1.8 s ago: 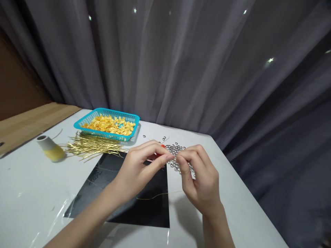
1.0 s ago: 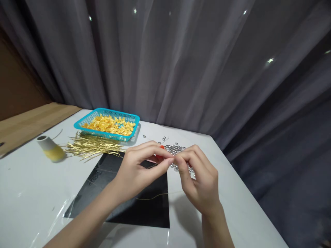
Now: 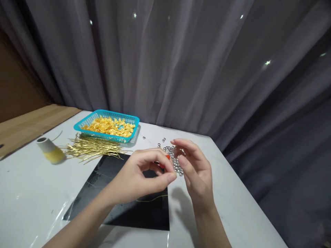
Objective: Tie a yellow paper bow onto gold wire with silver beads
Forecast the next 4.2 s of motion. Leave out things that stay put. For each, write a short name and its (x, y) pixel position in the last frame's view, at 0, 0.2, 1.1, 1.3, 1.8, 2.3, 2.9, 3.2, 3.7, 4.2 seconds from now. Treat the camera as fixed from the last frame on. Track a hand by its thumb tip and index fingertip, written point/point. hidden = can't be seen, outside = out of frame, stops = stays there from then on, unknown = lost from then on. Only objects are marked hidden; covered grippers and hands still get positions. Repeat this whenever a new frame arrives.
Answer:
red needle threader: (167, 158) (169, 163) (171, 166) (167, 164) (172, 165) (177, 165) hidden hidden hidden hidden
thin yellow thread: (176, 176) (177, 183) (166, 167) (164, 159) (171, 161) (171, 161) stops
left hand: (174, 174)/(172, 179) (176, 180)/(172, 184) (165, 167)/(163, 172) (160, 157)/(160, 161) (168, 163)/(170, 167) (166, 163)/(169, 166) (166, 162)/(168, 168) (167, 162)/(169, 167) (166, 159)/(167, 166) (167, 159)/(169, 164)
right hand: (180, 154)/(175, 144) (182, 156)/(171, 155) (177, 158)/(176, 162) (173, 160)/(171, 164) (176, 162)/(172, 165) (176, 163)/(171, 166) stops

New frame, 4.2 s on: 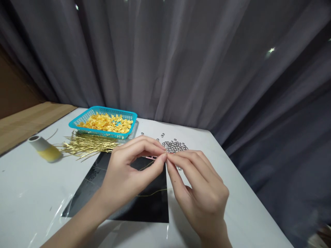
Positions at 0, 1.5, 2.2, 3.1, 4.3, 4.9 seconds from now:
thin yellow thread: (167, 154) (167, 154) (172, 156) (172, 159) stops
left hand: (162, 154)/(164, 160) (163, 151)/(166, 156) (165, 155)/(170, 155) (169, 164)/(176, 166) (170, 165)/(177, 166) (171, 164)/(179, 165)
right hand: (173, 159)/(164, 162) (173, 160)/(169, 166) (177, 161)/(174, 167) (178, 163)/(173, 167) stops

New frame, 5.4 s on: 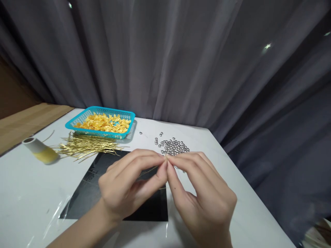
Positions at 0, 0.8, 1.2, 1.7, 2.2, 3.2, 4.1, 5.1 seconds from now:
red needle threader: hidden (172, 152) hidden hidden hidden (141, 198) hidden (137, 234)
thin yellow thread: (166, 157) (165, 154) (163, 152) (157, 145) (157, 145) (144, 187) (143, 221) (141, 221)
left hand: (163, 162)/(170, 163) (160, 158)/(164, 161) (157, 152)/(160, 155) (156, 144)/(156, 149) (156, 144)/(156, 148) (144, 186)/(144, 191) (123, 245)/outside (126, 213)/(130, 211)
right hand: (172, 165)/(164, 166) (170, 162)/(162, 161) (167, 157)/(161, 158) (160, 149)/(155, 150) (161, 147)/(156, 152) (153, 182)/(148, 188) (155, 205)/(153, 210) (172, 180)/(169, 186)

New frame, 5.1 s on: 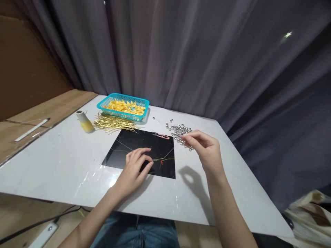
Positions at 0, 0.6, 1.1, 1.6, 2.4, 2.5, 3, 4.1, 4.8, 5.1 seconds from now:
red needle threader: (162, 163) (168, 158) (164, 161) (162, 163) (145, 166) (140, 164) (135, 161) (127, 151) (129, 152) (135, 151)
thin yellow thread: (164, 157) (169, 153) (167, 156) (170, 155) (160, 152) (158, 151) (149, 148) (141, 145) (150, 143) (152, 142)
left hand: (149, 163)/(151, 163) (160, 159)/(161, 154) (163, 167)/(164, 161) (163, 161)/(166, 161) (145, 156)/(147, 159) (141, 155)/(142, 158) (133, 151)/(137, 153) (134, 158)/(135, 155) (135, 155)/(141, 146) (139, 147)/(139, 152)
right hand: (185, 136)/(183, 139) (188, 136)/(185, 139) (188, 140)/(185, 144) (191, 142)/(188, 147) (206, 145)/(204, 149) (208, 144)/(206, 148) (205, 135)/(204, 138) (185, 125)/(183, 131) (187, 119)/(187, 125) (191, 119)/(191, 126)

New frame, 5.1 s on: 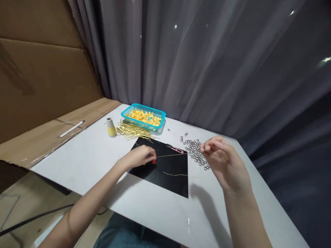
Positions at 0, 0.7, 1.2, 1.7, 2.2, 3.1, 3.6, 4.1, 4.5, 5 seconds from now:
red needle threader: (154, 162) (153, 156) (150, 147) (148, 147) (145, 159) (160, 173) (164, 179) (160, 178) hidden hidden
thin yellow thread: (171, 155) (167, 152) (162, 144) (162, 144) (164, 158) (170, 179) (174, 192) (140, 171) (128, 169) (122, 167)
yellow thread spool: (111, 127) (111, 127) (111, 127) (111, 127) (114, 126) (117, 137) stops
left hand: (156, 158)/(155, 162) (139, 143)/(137, 146) (128, 136)/(130, 132) unknown
right hand: (214, 141)/(213, 147) (221, 144)/(221, 148) (222, 145)/(221, 149) (228, 151)/(227, 156) (229, 162)/(230, 170) unknown

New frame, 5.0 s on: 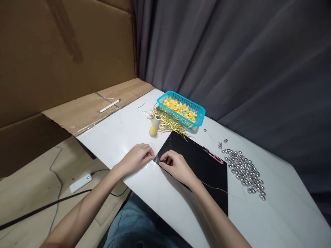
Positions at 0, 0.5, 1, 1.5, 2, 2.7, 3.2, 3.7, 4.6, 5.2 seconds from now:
thin yellow thread: (157, 161) (158, 159) (160, 159) (160, 159) (165, 162) (162, 155) (161, 154) (162, 153) (161, 147) (164, 150)
left hand: (154, 156)/(153, 158) (154, 156)/(153, 159) (157, 157)/(156, 160) (156, 154)/(156, 157) (156, 151)/(156, 154) (157, 153)/(160, 151) (155, 155)/(160, 153) (160, 152)/(161, 153) (160, 141)/(159, 143) (156, 149)/(162, 150)
right hand: (162, 162)/(160, 163) (164, 161)/(163, 165) (164, 162)/(163, 166) (166, 164)/(165, 167) (172, 156)/(172, 159) (166, 156)/(165, 158) (165, 156)/(163, 158) (164, 155)/(162, 158) (163, 152)/(161, 155) (163, 152)/(162, 154)

